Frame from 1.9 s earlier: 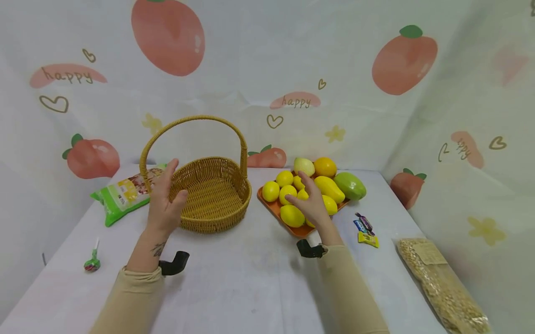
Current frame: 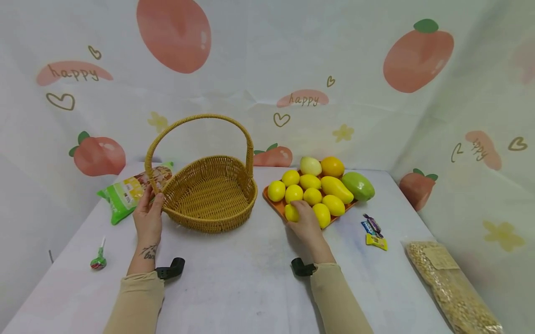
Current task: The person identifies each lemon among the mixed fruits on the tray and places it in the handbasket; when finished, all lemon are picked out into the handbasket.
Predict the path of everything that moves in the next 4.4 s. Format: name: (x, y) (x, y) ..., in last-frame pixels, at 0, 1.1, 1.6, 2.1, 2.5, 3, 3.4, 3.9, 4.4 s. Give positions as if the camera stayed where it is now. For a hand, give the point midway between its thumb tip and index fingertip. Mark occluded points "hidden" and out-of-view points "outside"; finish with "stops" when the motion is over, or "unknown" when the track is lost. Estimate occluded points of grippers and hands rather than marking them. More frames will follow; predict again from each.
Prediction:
yellow lemon: (293, 212) (255, 182) (217, 175) (198, 188) stops
yellow lemon: (321, 215) (321, 215) (321, 215) (321, 215) (320, 216) (319, 217) (315, 217) (316, 215) (300, 203)
right hand: (286, 214) (248, 177) (210, 172) (241, 165) (304, 176) (321, 202) (311, 208) (312, 210) (295, 194)

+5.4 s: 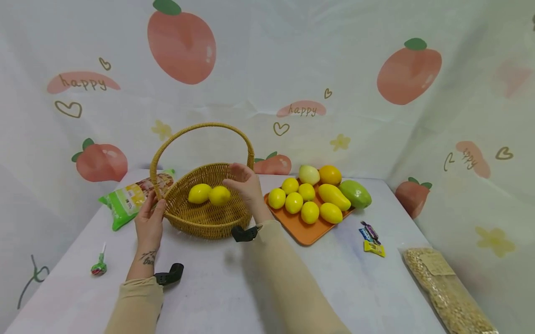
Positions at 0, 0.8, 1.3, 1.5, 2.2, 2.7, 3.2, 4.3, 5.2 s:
yellow lemon: (219, 196) (194, 210) stops
yellow lemon: (331, 213) (331, 213) (328, 212) (326, 211) (327, 210) (299, 200) (244, 185) (211, 213) (211, 213)
right hand: (224, 173) (328, 196) (327, 207) (324, 208) (324, 206) (295, 196) (239, 179) (289, 184) (301, 206)

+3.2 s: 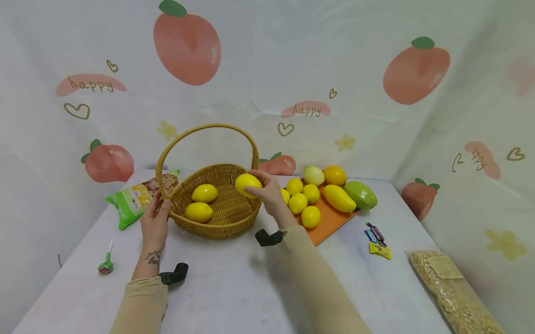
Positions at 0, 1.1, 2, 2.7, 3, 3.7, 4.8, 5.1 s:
yellow lemon: (248, 186) (216, 214) stops
yellow lemon: (311, 217) hidden (309, 214) (313, 212) (289, 208) (239, 182) (237, 211) (237, 211)
right hand: (243, 180) (294, 185) (306, 207) (307, 207) (280, 202) (230, 177) (301, 195) (296, 197)

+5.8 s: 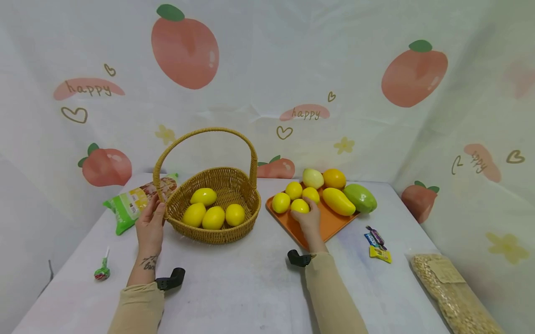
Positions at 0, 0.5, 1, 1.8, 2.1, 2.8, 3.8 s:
yellow lemon: (299, 208) (298, 205) (262, 197) (228, 181) (232, 196) stops
right hand: (297, 205) (293, 202) (255, 194) (220, 176) (222, 176) (285, 187) (310, 191)

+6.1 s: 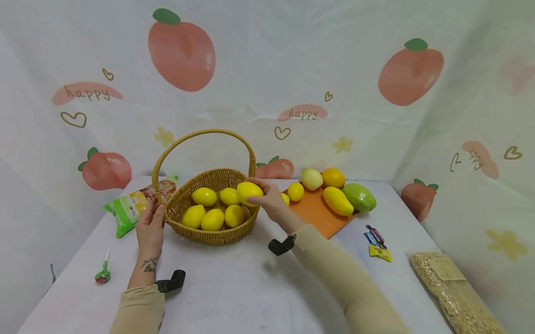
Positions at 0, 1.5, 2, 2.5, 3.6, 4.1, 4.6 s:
yellow lemon: (250, 194) (220, 204) stops
yellow lemon: (284, 199) (284, 199) (279, 202) (277, 200) (268, 200) (243, 185) (239, 199)
right hand: (243, 189) (284, 197) (276, 196) (273, 198) (262, 197) (237, 181) (242, 178)

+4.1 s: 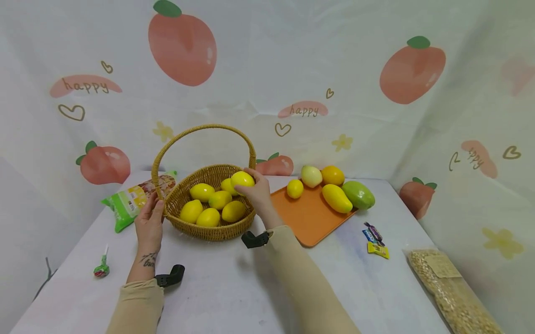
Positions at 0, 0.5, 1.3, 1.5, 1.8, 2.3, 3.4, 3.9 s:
yellow lemon: (242, 182) (239, 196) (241, 203) stops
yellow lemon: (294, 189) (294, 189) (294, 189) (295, 188) (295, 188) (297, 186) (266, 196) (238, 182)
right hand: (237, 177) (242, 175) (297, 186) (296, 183) (293, 183) (294, 183) (262, 194) (234, 181)

